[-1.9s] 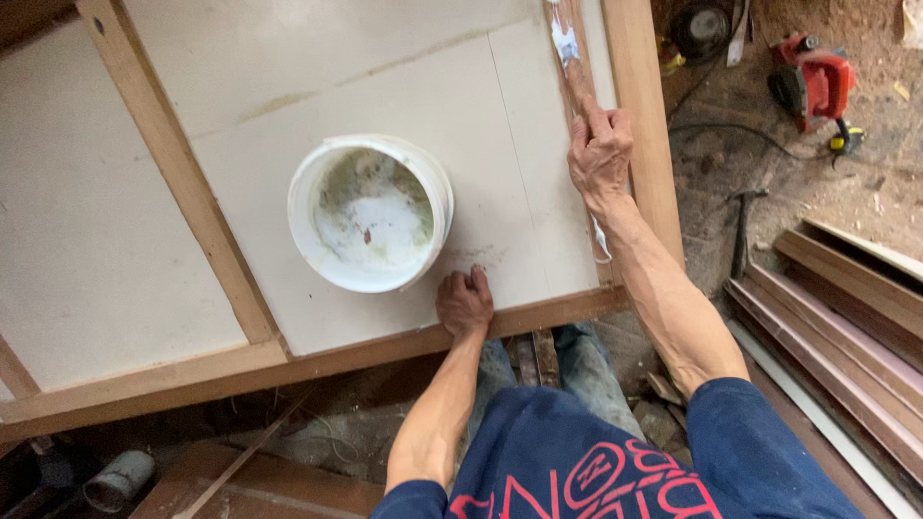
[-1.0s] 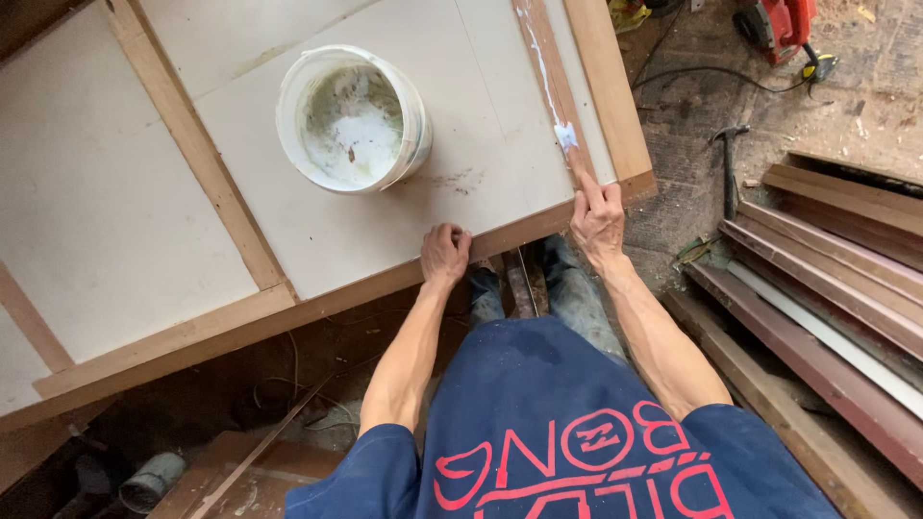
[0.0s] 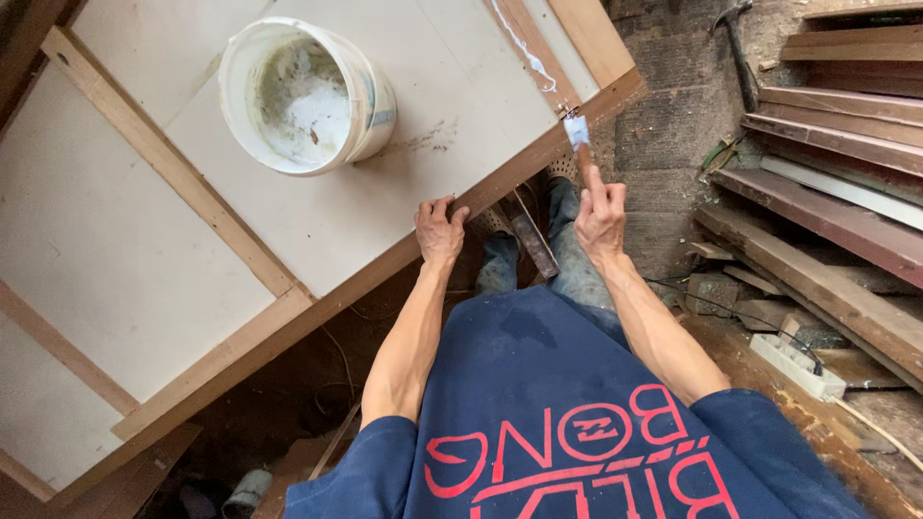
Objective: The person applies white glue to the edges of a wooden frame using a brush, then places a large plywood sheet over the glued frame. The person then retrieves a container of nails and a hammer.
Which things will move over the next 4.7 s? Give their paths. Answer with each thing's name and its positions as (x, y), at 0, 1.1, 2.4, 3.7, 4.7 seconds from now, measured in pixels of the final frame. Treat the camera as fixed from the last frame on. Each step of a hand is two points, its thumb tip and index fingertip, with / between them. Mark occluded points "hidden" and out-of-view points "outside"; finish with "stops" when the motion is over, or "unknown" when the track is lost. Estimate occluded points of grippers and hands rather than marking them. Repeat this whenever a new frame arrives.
wooden-handled glue brush: (584, 156) (333, 71) (586, 155) (451, 213) (532, 185)
left hand: (465, 210)/(451, 199) (422, 240)/(402, 232) (428, 238)/(405, 223) (367, 274)/(341, 264) (364, 279)/(338, 270)
right hand: (585, 193)/(593, 165) (364, 104)/(370, 97) (598, 182)/(596, 167) (474, 241)/(470, 226) (540, 202)/(534, 176)

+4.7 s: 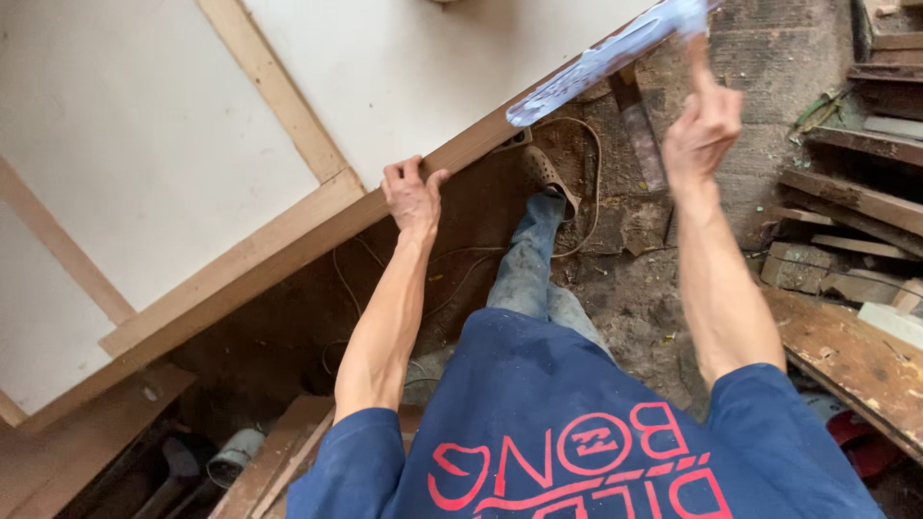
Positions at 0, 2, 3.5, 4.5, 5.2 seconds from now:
wooden-handled glue brush: (698, 58) hidden (402, 212) (337, 261) (335, 239)
left hand: (445, 174)/(417, 158) (363, 217)/(326, 190) (260, 258)/(240, 245) (238, 255)/(236, 250) (245, 238)/(239, 231)

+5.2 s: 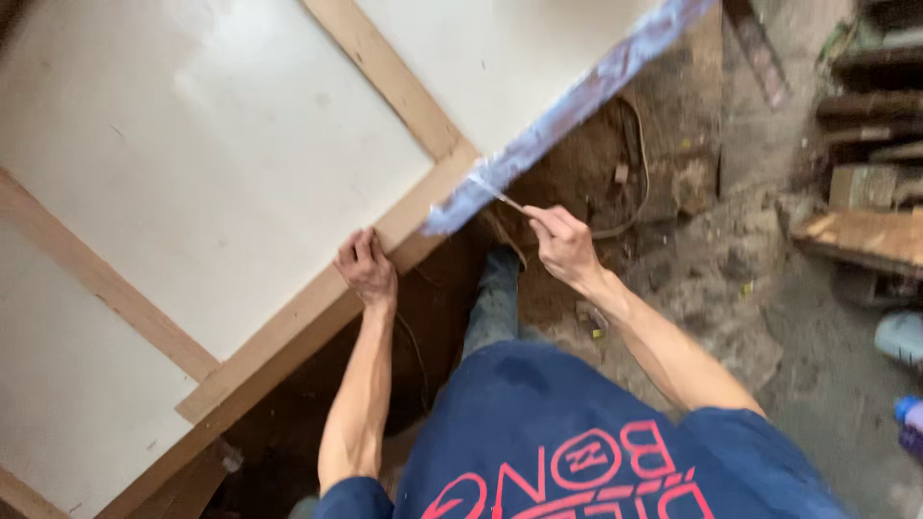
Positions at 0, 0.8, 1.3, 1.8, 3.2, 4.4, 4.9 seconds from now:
wooden-handled glue brush: (505, 199) (482, 205) (468, 208) (428, 222) (364, 281) outside (606, 29)
left hand: (374, 233)/(367, 227) (379, 240)/(373, 235) (343, 288)/(314, 287) (348, 286)/(315, 277) (336, 286)/(317, 263) (518, 135)/(508, 130) (429, 304)/(420, 299)

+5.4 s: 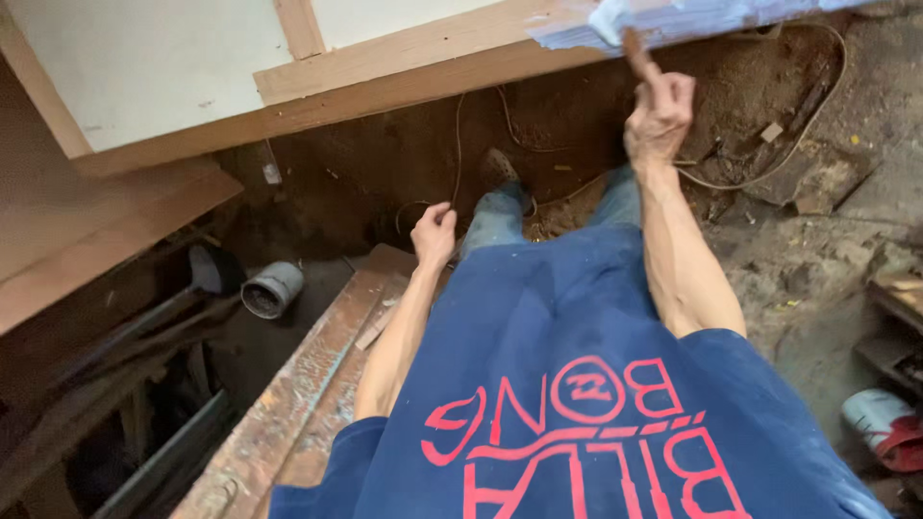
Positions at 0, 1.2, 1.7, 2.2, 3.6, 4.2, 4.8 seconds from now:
wooden-handled glue brush: (633, 50) (658, 29) (464, 87) (593, 71) (513, 104) (551, 54) outside
left hand: (452, 210)/(447, 202) (419, 208)/(415, 200) (412, 178)/(409, 170) (410, 173)/(407, 166) (366, 183)/(366, 177) (393, 167)/(391, 161) (602, 59)/(598, 58)
right hand: (653, 79)/(651, 50) (651, 64)/(660, 30) (490, 118)/(471, 81) (592, 99)/(599, 60) (538, 134)/(519, 99) (567, 86)/(549, 45) outside

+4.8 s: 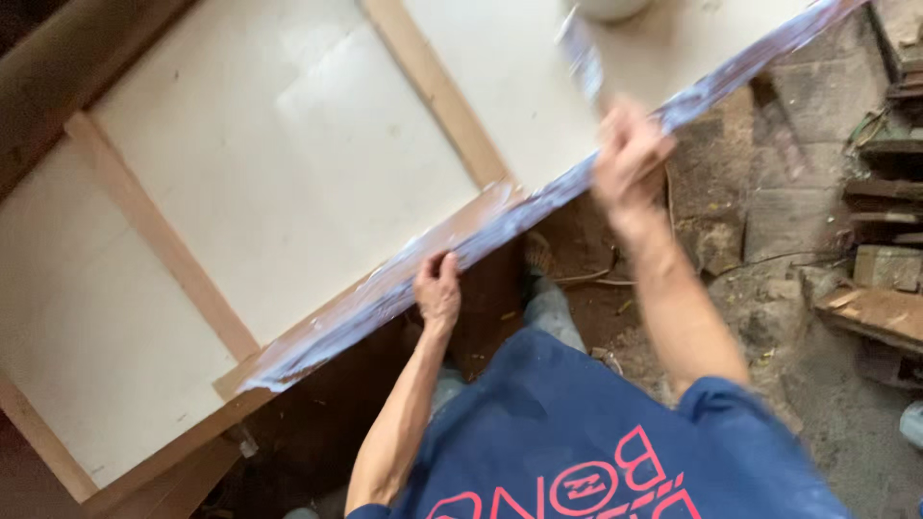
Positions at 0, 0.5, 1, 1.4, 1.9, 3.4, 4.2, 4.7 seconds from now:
wooden-handled glue brush: (596, 84) (554, 139) (511, 196) (390, 293) (464, 210) (302, 379) (254, 425) (189, 472)
left hand: (451, 251)/(451, 248) (494, 237)/(485, 231) (398, 372)/(391, 366) (356, 415)/(354, 408) (359, 437)/(356, 433) (325, 479)/(323, 471) (330, 494)/(330, 487) outside/(353, 516)

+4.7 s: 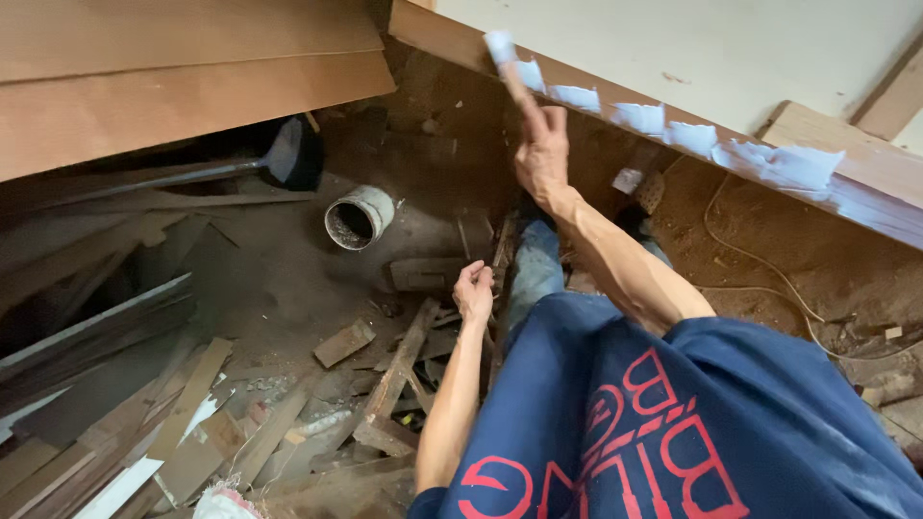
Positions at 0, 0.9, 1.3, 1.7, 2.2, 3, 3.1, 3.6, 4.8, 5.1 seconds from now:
wooden-handled glue brush: (515, 84) (605, 113) (691, 219) (631, 144) (450, 71) (472, 86) (472, 116) (727, 157) (797, 138) (733, 103)
left hand: (486, 270)/(481, 264) (450, 258)/(445, 251) (489, 231)/(484, 222) (486, 229)/(479, 221) (451, 237)/(446, 231) (448, 229)/(444, 222) (447, 230)/(443, 223) (497, 183)/(488, 174) (550, 184)/(541, 176) (564, 165)/(555, 156)
right hand: (523, 128)/(517, 100) (602, 159)/(613, 132) (675, 246)/(690, 231) (602, 186)/(626, 161) (464, 121)/(464, 85) (485, 137)/(473, 106) (505, 152)/(496, 123) (730, 199)/(744, 187) (751, 170)/(798, 148) (693, 148)/(736, 112)

